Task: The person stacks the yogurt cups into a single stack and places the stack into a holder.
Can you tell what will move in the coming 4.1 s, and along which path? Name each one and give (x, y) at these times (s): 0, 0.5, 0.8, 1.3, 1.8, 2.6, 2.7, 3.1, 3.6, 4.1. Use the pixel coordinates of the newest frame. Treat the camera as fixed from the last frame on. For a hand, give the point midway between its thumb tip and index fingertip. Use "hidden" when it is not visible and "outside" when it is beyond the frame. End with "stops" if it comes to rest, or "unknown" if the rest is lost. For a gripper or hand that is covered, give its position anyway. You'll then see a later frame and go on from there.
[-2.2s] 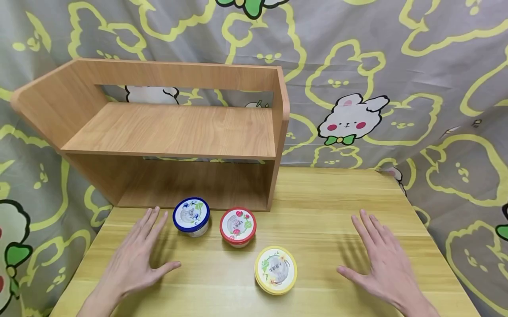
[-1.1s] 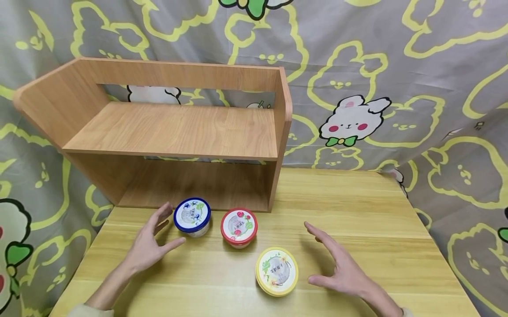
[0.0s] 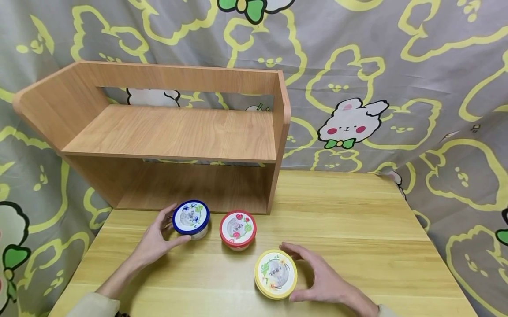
yogurt cup with yellow lid: (275, 275) (275, 275) (275, 275) (276, 275) (276, 267) (258, 237) (256, 232) (241, 219) (224, 211) (211, 205)
right hand: (286, 272) (281, 276) (281, 277) (282, 276) (282, 269) (263, 239) (261, 234) (247, 221) (230, 213) (215, 206)

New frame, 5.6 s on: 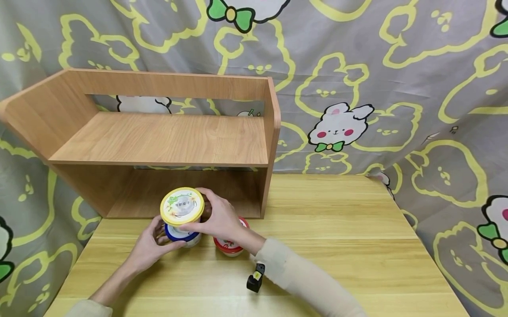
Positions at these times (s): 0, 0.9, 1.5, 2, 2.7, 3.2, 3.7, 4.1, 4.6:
right hand: (187, 209) (184, 208) (191, 210) (209, 213) (231, 219) (243, 225) (246, 230) (245, 233) (241, 236)

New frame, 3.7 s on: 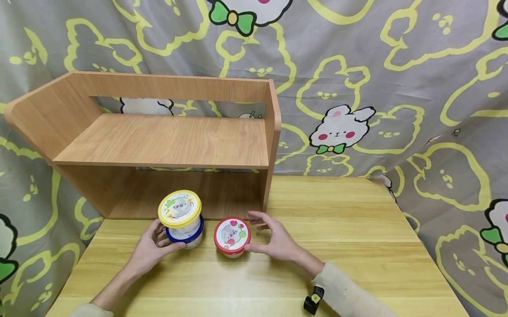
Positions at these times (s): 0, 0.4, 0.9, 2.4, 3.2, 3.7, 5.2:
yogurt cup with red lid: (233, 237) (233, 237) (232, 238) (229, 238) (228, 237) (233, 234) (219, 210)
right hand: (246, 231) (246, 234) (242, 237) (236, 237) (232, 236) (237, 234) (224, 207)

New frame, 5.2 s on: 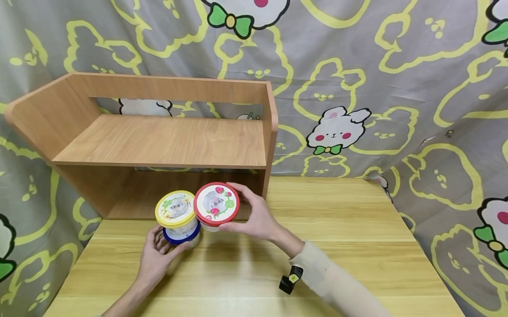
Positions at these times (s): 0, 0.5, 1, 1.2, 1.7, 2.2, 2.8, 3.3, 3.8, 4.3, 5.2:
yogurt cup with red lid: (217, 206) (208, 200) (200, 191) (195, 189) (183, 187) (175, 190) (172, 192) stops
right hand: (222, 207) (214, 200) (207, 191) (203, 188) (191, 187) (183, 188) (179, 189) (178, 189) (181, 191) (195, 195) (234, 196)

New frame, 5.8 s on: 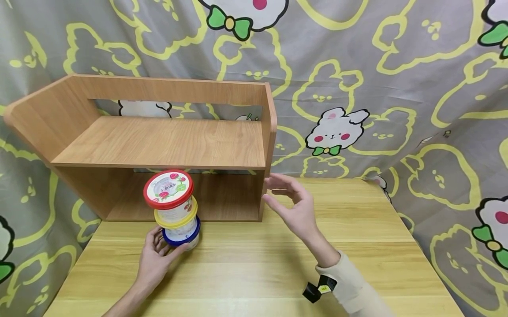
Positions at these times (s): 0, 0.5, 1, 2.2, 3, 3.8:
yogurt cup with yellow lid: (177, 225) (177, 225) (177, 225) (177, 224) (175, 223) (175, 212)
yogurt cup with red lid: (170, 195) (170, 195) (170, 195) (170, 196) (166, 195) (167, 180)
right hand: (268, 187) (276, 169) (271, 163) stops

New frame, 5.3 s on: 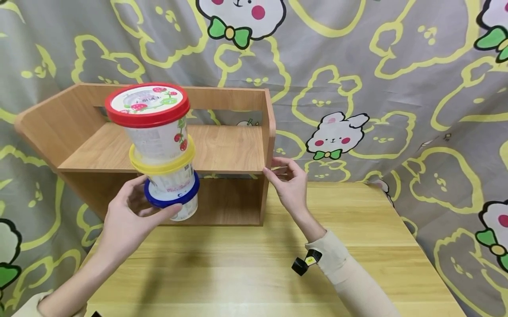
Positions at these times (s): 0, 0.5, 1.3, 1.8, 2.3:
yogurt cup with blue lid: (175, 200) (173, 183) (181, 159) (185, 151) (187, 145)
yogurt cup with yellow lid: (167, 171) (165, 152) (175, 127) (179, 119) (181, 113)
yogurt cup with red lid: (153, 123) (149, 98) (164, 74) (168, 70) (172, 64)
left hand: (163, 190) (159, 172) (169, 146) (175, 136) (176, 131)

